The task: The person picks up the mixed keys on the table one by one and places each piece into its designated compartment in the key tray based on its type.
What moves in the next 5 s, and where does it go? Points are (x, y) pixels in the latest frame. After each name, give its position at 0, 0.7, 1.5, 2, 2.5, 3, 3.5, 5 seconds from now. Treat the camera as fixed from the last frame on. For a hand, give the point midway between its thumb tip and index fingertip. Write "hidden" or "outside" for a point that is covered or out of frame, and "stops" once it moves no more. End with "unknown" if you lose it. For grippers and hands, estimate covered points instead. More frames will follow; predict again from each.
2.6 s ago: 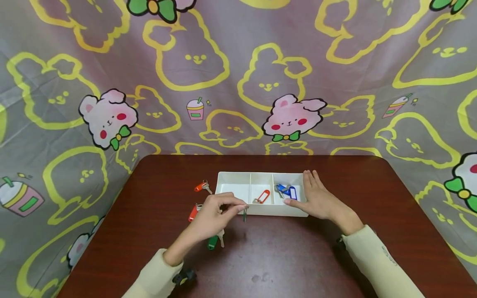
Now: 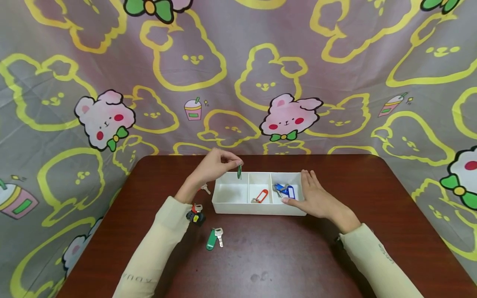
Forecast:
key with green tag: (239, 171) (241, 173) (241, 175) (239, 177) (240, 177) (242, 191) stops
left hand: (242, 164) (244, 166) (243, 167) (241, 169) (241, 170) (241, 170) (241, 174) (230, 201)

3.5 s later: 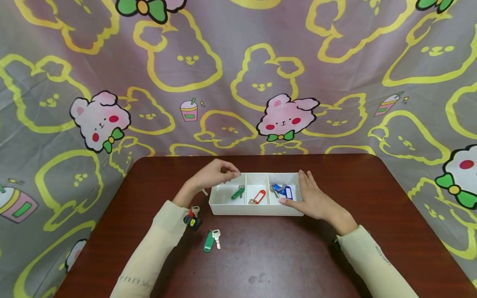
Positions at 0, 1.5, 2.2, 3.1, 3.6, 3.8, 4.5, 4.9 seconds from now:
left hand: (239, 175) (227, 203) (218, 222) (213, 232) (215, 229) (216, 230) (212, 230) (208, 229)

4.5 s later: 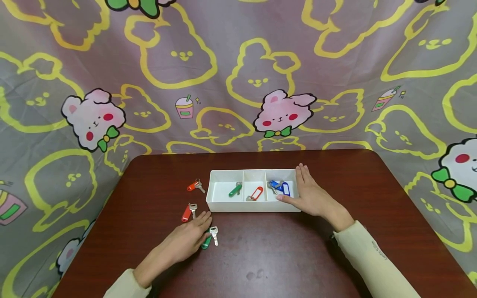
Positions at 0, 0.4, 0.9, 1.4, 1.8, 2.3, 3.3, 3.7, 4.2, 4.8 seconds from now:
key with green tag: (211, 238) (211, 238) (211, 238) (208, 238) (209, 240) (209, 240) (216, 234) (217, 230) (220, 220) (227, 206)
left hand: (210, 227) (206, 226) (204, 228) (203, 230) (201, 232) (206, 230) (214, 228) (215, 224) (219, 216) (226, 203)

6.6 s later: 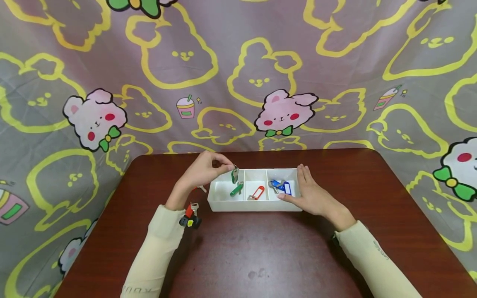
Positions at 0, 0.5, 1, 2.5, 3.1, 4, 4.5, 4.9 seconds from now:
left hand: (232, 169) (233, 167) (233, 167) (231, 169) (230, 168) (224, 171) (218, 176) (213, 181)

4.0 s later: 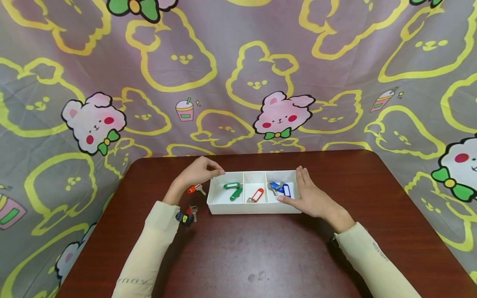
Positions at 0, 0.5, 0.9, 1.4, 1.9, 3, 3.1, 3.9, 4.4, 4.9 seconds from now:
left hand: (223, 173) (217, 178) (212, 183) (205, 190) (200, 195) (193, 199) (193, 199) (192, 205) (190, 205) (188, 205)

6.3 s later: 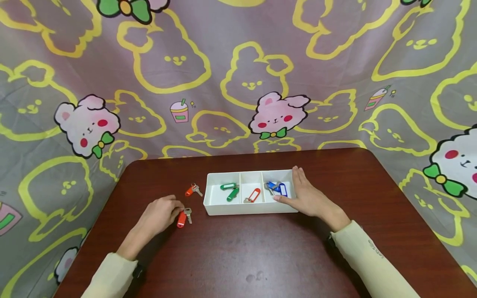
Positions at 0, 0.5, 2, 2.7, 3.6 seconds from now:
key with red tag: (184, 218) (188, 220) (202, 210) (212, 201) (224, 188)
left hand: (181, 211) (185, 212) (200, 205) (210, 196) (224, 182)

